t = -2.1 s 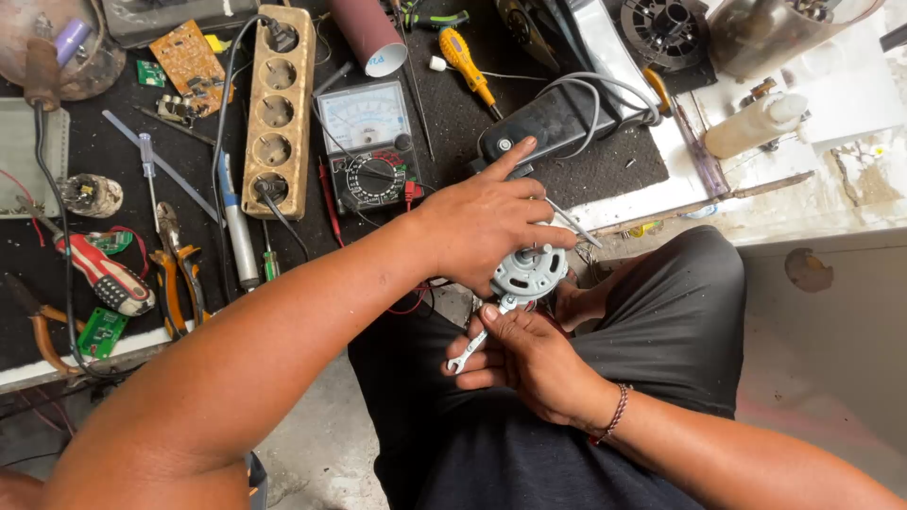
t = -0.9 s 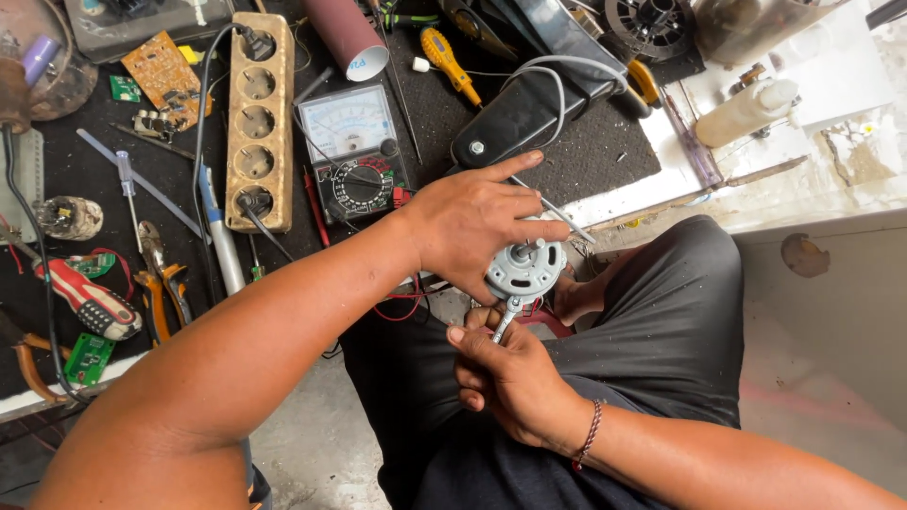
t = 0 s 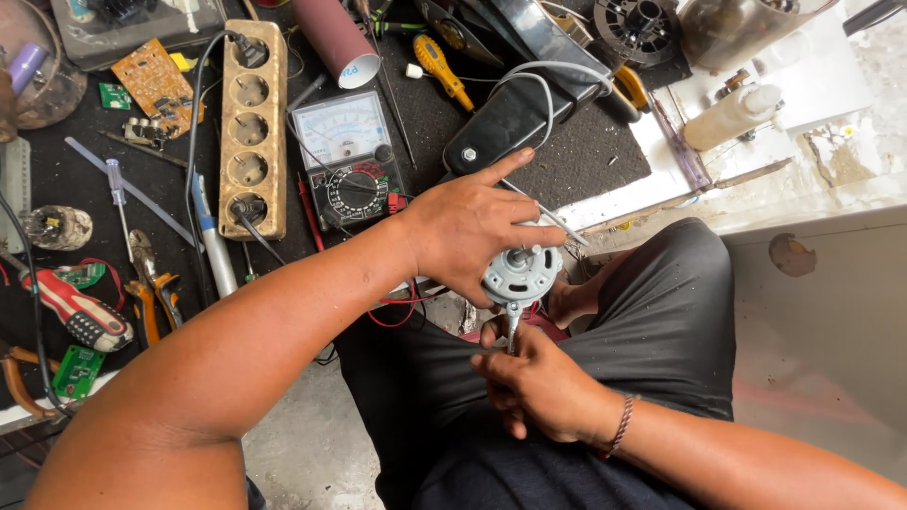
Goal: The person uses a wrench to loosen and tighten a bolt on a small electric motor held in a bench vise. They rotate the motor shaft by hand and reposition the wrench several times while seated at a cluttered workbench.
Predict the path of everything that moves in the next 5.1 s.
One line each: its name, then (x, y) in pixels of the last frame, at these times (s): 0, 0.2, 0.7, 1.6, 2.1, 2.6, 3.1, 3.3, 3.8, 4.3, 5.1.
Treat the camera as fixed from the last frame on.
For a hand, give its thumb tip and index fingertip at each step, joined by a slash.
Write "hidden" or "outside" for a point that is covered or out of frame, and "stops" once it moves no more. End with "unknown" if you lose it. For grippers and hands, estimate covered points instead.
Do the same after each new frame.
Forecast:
small silver wrench: (512, 333) (521, 335) (540, 347) (489, 356) (483, 346) (540, 354) (568, 341) (599, 270) (589, 261) (589, 258) (565, 211)
left hand: (489, 306)/(561, 240) (493, 310)/(561, 241) (487, 304)/(562, 240) (489, 308)/(562, 240) (493, 302)/(563, 239) (484, 300)/(562, 239) (489, 312)/(565, 240) (492, 325)/(575, 227) (503, 320)/(464, 196) (558, 313)/(486, 248) (563, 292)/(481, 232)
right hand: (472, 360)/(485, 344) (494, 374)/(499, 350) (524, 331)/(524, 356) (491, 350)/(480, 347) (486, 335)/(476, 338) (518, 322)/(500, 347) (561, 324)/(538, 341) (564, 273)/(573, 266) (561, 273)/(557, 264) (554, 277)/(552, 262) (562, 212)/(553, 221)

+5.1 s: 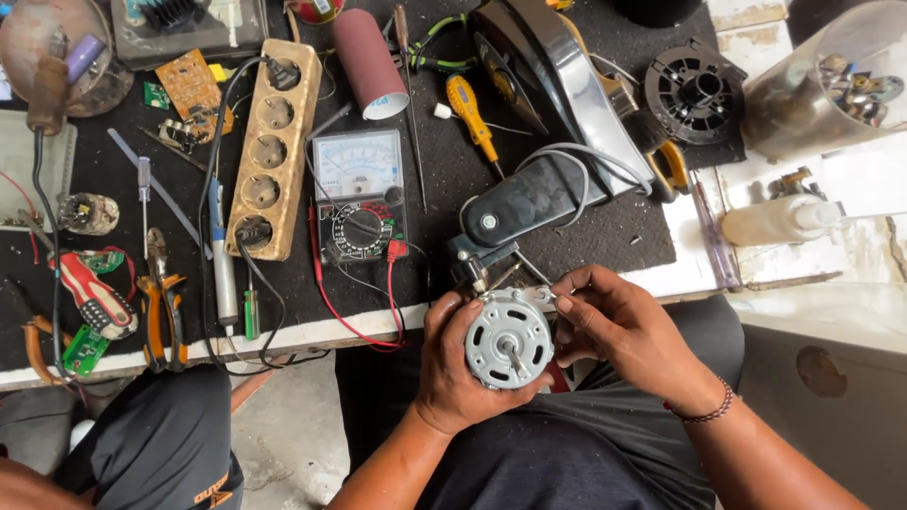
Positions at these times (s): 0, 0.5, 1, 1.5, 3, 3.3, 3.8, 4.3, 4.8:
small silver wrench: (567, 297) (554, 291) (560, 283) (558, 283) (566, 263) (564, 260) (554, 257) stops
right hand: (563, 299)/(553, 302) (547, 293)/(545, 303) (554, 292)/(540, 290) (538, 289)/(523, 286) (553, 254)/(557, 251) (549, 251)/(557, 254) (542, 247)/(551, 252) (534, 247)/(549, 253) (535, 246)/(539, 253)

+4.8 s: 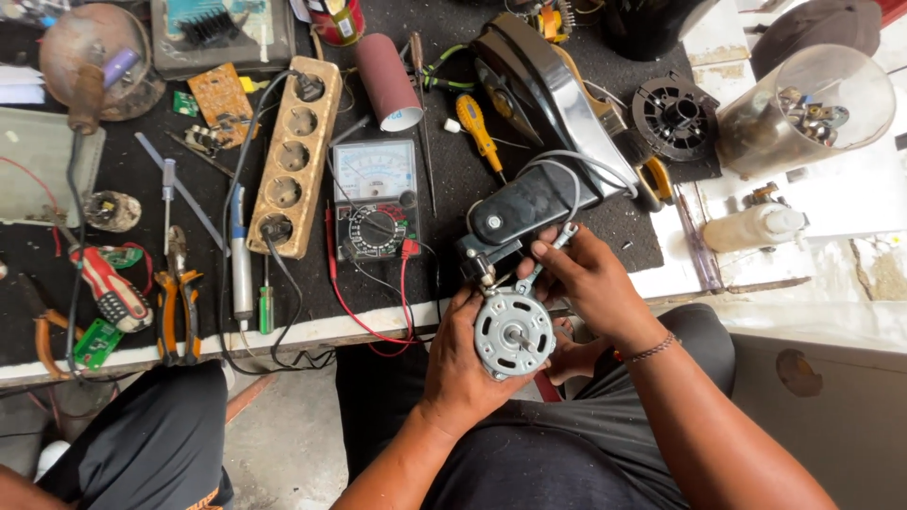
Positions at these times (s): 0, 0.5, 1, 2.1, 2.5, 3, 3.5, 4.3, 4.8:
small silver wrench: (548, 255) (574, 272) (554, 288) (550, 315) (542, 307) (533, 301) (532, 299) (531, 298) (548, 299)
round silver fan motor attached to a black stand: (513, 333) (507, 339) (495, 341) stops
left hand: (547, 362)/(485, 292) (541, 374)/(479, 298) (531, 380)/(471, 300) (525, 372)/(467, 299) (526, 372)/(468, 298) (519, 371)/(468, 299) stops
right hand: (537, 243)/(540, 250) (576, 256)/(568, 254) (568, 273)/(557, 277) (555, 314)/(552, 326) (550, 314)/(527, 299) (536, 315)/(517, 293) (538, 318)/(520, 296) (538, 313)/(517, 286) (541, 297)/(517, 288)

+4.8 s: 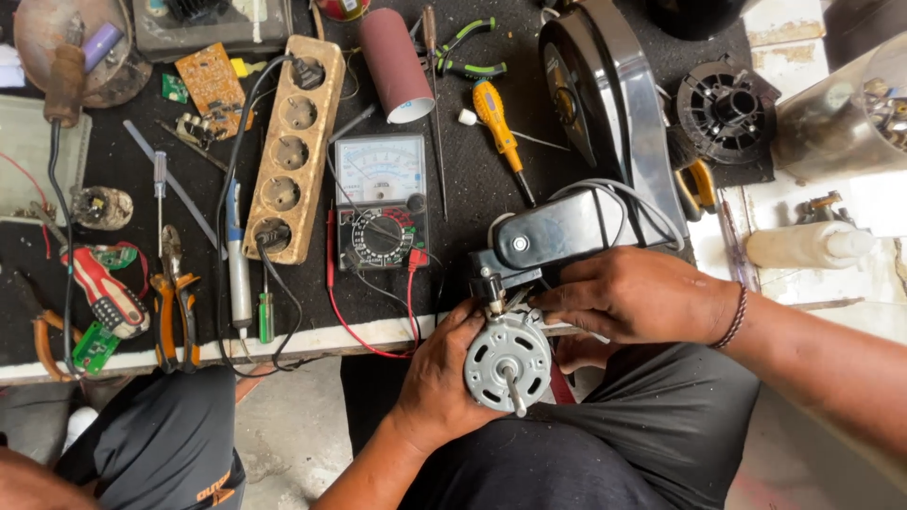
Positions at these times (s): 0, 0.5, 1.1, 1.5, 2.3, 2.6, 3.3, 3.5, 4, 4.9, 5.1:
small silver wrench: (567, 324) (577, 314) (569, 354) (573, 362) (565, 358) (557, 364) (562, 333) (559, 330) (561, 330) (563, 316) (562, 307)
round silver fan motor attached to a black stand: (507, 366) (507, 364) (504, 361) (504, 369) (489, 367) (491, 373) (496, 364) stops
left hand: (528, 398)/(482, 313) (531, 403)/(484, 317) (524, 390)/(454, 309) (557, 411)/(457, 342) (542, 403)/(453, 339) (532, 396)/(460, 337) (541, 392)/(469, 326) (559, 403)/(468, 323) (546, 391)/(469, 319) stops
right hand: (559, 324)/(533, 308) (591, 328)/(570, 315) (554, 365)/(538, 349) (534, 385)/(546, 363) (516, 390)/(534, 357) (539, 378)/(534, 370) (551, 333)/(545, 315) (544, 332)/(538, 316) (544, 332)/(530, 322) (570, 325)/(566, 287) (571, 313)/(582, 261)

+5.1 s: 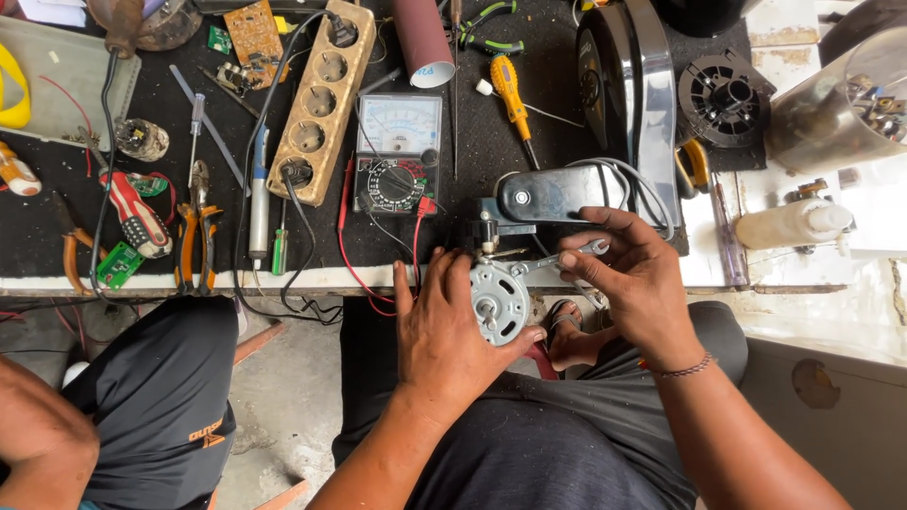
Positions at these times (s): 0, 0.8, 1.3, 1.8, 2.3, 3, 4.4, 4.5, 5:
left hand: (537, 336)/(469, 257) (534, 331)/(474, 261) (528, 333)/(474, 260) (530, 323)/(476, 255) (532, 324)/(477, 257) (534, 313)/(477, 252) (529, 322)/(479, 257) stops
right hand: (566, 262)/(581, 217) (567, 237)/(541, 250) (567, 233)/(539, 252) (565, 234)/(536, 261) (562, 230)/(531, 265) (553, 228)/(531, 262) (619, 202)/(603, 187) (629, 197)/(616, 183) (623, 173)/(606, 169)

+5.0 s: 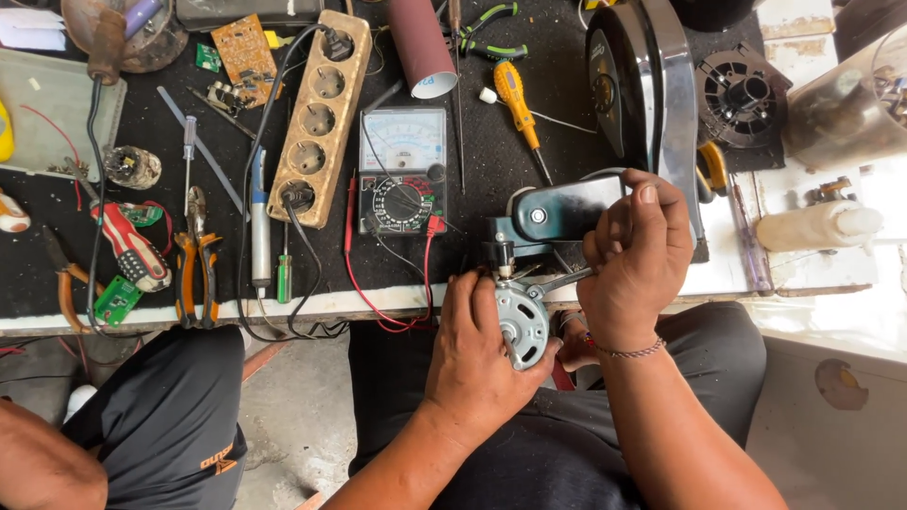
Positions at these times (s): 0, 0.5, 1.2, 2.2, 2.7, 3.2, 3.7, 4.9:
small silver wrench: (570, 279) (562, 277) (543, 274) (589, 318) (614, 461) (587, 454) (611, 443) (549, 434)
round silver fan motor attached to a black stand: (516, 326) (516, 323) (514, 323) (511, 323) (509, 329) (513, 336) (524, 328) (509, 349)
left hand: (555, 346)/(492, 278) (557, 345)/(491, 275) (558, 345)/(489, 272) (550, 342)/(491, 275) (537, 377)/(488, 275) (526, 391)/(494, 286) (545, 379)/(498, 289) (542, 457)/(535, 423)
right hand: (647, 191)/(627, 186) (611, 182)/(602, 184) (535, 159)/(541, 170) (521, 150)/(519, 168) (522, 361)/(535, 323) (523, 364)/(539, 322) (550, 344)/(558, 316) (519, 345)/(529, 353)

